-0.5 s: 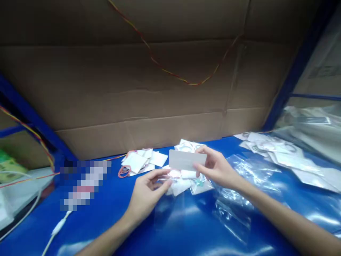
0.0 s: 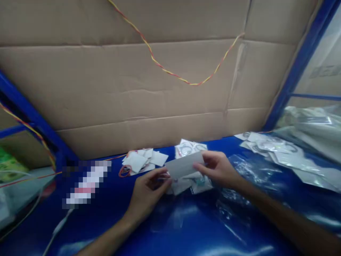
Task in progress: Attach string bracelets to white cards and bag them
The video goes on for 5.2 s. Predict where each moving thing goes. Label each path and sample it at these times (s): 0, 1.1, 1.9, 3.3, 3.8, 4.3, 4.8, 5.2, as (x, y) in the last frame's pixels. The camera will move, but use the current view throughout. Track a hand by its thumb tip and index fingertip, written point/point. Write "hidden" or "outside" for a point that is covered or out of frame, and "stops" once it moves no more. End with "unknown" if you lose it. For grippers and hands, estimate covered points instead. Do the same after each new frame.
white card: (185, 166) (180, 185) (175, 204) (180, 207) (181, 206) (180, 205) (181, 218) (181, 197)
clear plastic bag: (168, 208) (177, 210) (175, 202) (180, 204) (180, 203) (180, 202) (180, 215) (180, 195)
red string bracelet: (124, 171) (124, 171) (124, 171) hidden hidden hidden (174, 180) (178, 168)
left hand: (173, 180)/(169, 172) (177, 186)/(175, 173) (173, 179)/(169, 170) (147, 162)/(145, 158) (140, 168)/(137, 159) (130, 168)/(140, 153) (169, 179)/(165, 176) (159, 181)/(157, 183)
right hand: (194, 165)/(191, 163) (186, 176)/(183, 166) (183, 194)/(181, 178) (183, 185)/(182, 181) (184, 184)/(182, 180) (184, 184)/(182, 181) (185, 192)/(180, 187) (186, 174)/(183, 174)

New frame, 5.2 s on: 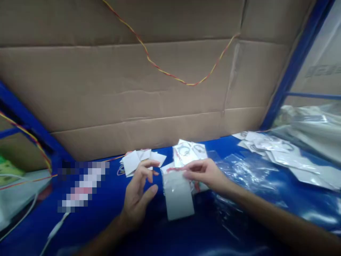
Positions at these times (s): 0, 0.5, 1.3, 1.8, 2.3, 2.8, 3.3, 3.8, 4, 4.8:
white card: (178, 198) (178, 200) (175, 207) (178, 212) (178, 208) (178, 205) (177, 205) (178, 201) (176, 199) (172, 202)
clear plastic bag: (178, 196) (178, 198) (175, 204) (178, 209) (178, 205) (178, 202) (177, 202) (178, 199) (176, 196) (172, 199)
red string bracelet: (176, 169) (179, 171) (179, 174) (181, 174) (179, 178) (178, 179) (183, 181) (188, 184) (184, 178) (182, 178)
left hand: (156, 182)/(154, 185) (170, 187)/(172, 171) (175, 188)/(173, 182) (176, 191)/(175, 186) (174, 191)/(175, 186) (173, 189)/(174, 184) (173, 190)/(174, 184) (174, 190)/(174, 168) (171, 186)/(170, 165) (171, 189)/(171, 167)
right hand: (184, 175)/(180, 174) (183, 179)/(178, 175) (188, 172)/(187, 169) (189, 168)/(186, 166) (183, 179)/(182, 181) (184, 187)/(177, 187) (188, 217)/(181, 201) (189, 215)/(179, 192) (188, 203)/(178, 173) (185, 179)/(177, 171)

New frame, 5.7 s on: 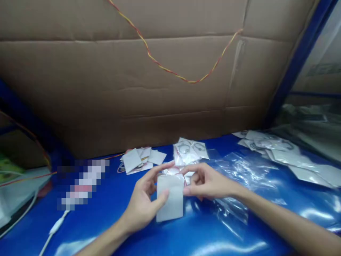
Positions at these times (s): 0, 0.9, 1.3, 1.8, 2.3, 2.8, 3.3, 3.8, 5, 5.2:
white card: (170, 199) (170, 198) (170, 199) (173, 196) (175, 202) (172, 198) (172, 193) (174, 199) (176, 199) (177, 201)
clear plastic bag: (170, 197) (170, 196) (170, 197) (173, 194) (175, 199) (172, 196) (172, 191) (174, 196) (176, 197) (177, 199)
left hand: (171, 187)/(172, 166) (169, 183)/(171, 165) (168, 184)/(172, 166) (168, 185)/(174, 167) (169, 189)/(177, 169) (168, 187)/(172, 165) (166, 181)/(168, 161) (169, 181)/(163, 158) (169, 182)/(174, 185) (169, 183)/(175, 184)
right hand: (184, 195)/(178, 179) (187, 184)/(183, 176) (185, 179)/(178, 178) (184, 174)/(179, 172) (182, 179)/(176, 175) (182, 175)/(175, 168) (187, 168)/(181, 163) (181, 177)/(178, 163) (184, 175)/(173, 176) (178, 187)/(173, 178)

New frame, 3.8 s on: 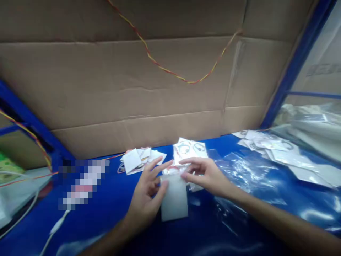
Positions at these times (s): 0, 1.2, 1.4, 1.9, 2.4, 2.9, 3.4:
white card: (174, 198) (176, 199) (177, 200) (181, 192) (181, 192) (181, 196) (182, 195)
clear plastic bag: (174, 196) (176, 197) (177, 198) (181, 191) (181, 191) (181, 196) (182, 194)
left hand: (169, 180)/(163, 158) (169, 182)/(174, 184) (169, 183)/(175, 184) (174, 180)/(175, 179) (177, 184)/(176, 179) (177, 183)/(171, 188) (176, 183)/(168, 187)
right hand: (181, 177)/(178, 163) (184, 175)/(173, 176) (178, 187)/(173, 178) (181, 178)/(180, 178) (179, 185)/(179, 184) (181, 185)/(178, 184) unknown

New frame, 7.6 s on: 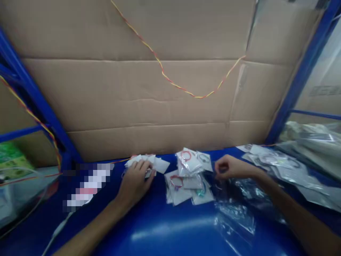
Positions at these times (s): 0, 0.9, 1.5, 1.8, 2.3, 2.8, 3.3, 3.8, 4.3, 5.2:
white card: (136, 161) (163, 163) (184, 186) (183, 189) (191, 172) (192, 165) (187, 177) (185, 181) (177, 198) (180, 221)
clear plastic bag: (221, 189) (208, 180) (193, 208) (187, 222) (174, 192) (178, 217) (180, 220) (164, 225) (171, 215) (180, 218)
left hand: (153, 171)/(150, 170) (154, 176)/(166, 163) (177, 213)/(187, 186) (174, 189)/(178, 188) (167, 176)/(167, 172) (178, 192)/(178, 190) (180, 193)/(176, 196) (179, 191)/(173, 195) (179, 192)/(175, 194) (178, 190)/(174, 191)
right hand: (216, 179)/(221, 178) (209, 163)/(210, 166) (188, 180)/(186, 183) (186, 182)/(184, 185) (196, 167)/(194, 161) (198, 164)/(197, 158) (192, 172)/(193, 162) (191, 179)/(192, 166) (187, 183)/(179, 174) (185, 193)/(179, 189)

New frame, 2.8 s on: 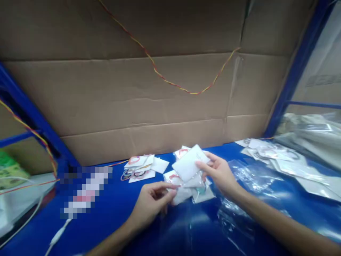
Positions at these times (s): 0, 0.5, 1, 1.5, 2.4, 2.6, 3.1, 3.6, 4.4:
white card: (190, 164) (186, 176) (184, 181) (176, 198) (180, 222) (181, 223) (190, 219) (193, 221) (184, 207)
clear plastic bag: (178, 217) (181, 220) (164, 227) (171, 215) (180, 219) (181, 218) (189, 215) (191, 216) (183, 204)
red string bracelet: (134, 159) (134, 159) (134, 159) (134, 159) (134, 159) (134, 159) (134, 161) (135, 162) (178, 178)
left hand: (177, 192)/(177, 190) (179, 193)/(176, 196) (178, 191)/(173, 195) (178, 192)/(174, 194) (177, 190)/(173, 191) (178, 190)/(174, 193) (143, 163)/(143, 157) (135, 163)/(137, 159) (169, 190)/(178, 182)
right hand: (196, 162)/(195, 156) (191, 171)/(192, 160) (190, 178)/(190, 165) (185, 183)/(178, 174) (184, 193)/(178, 188) (184, 198)/(180, 191) (185, 187)/(183, 189) (186, 186)/(183, 186) (186, 184)/(180, 181)

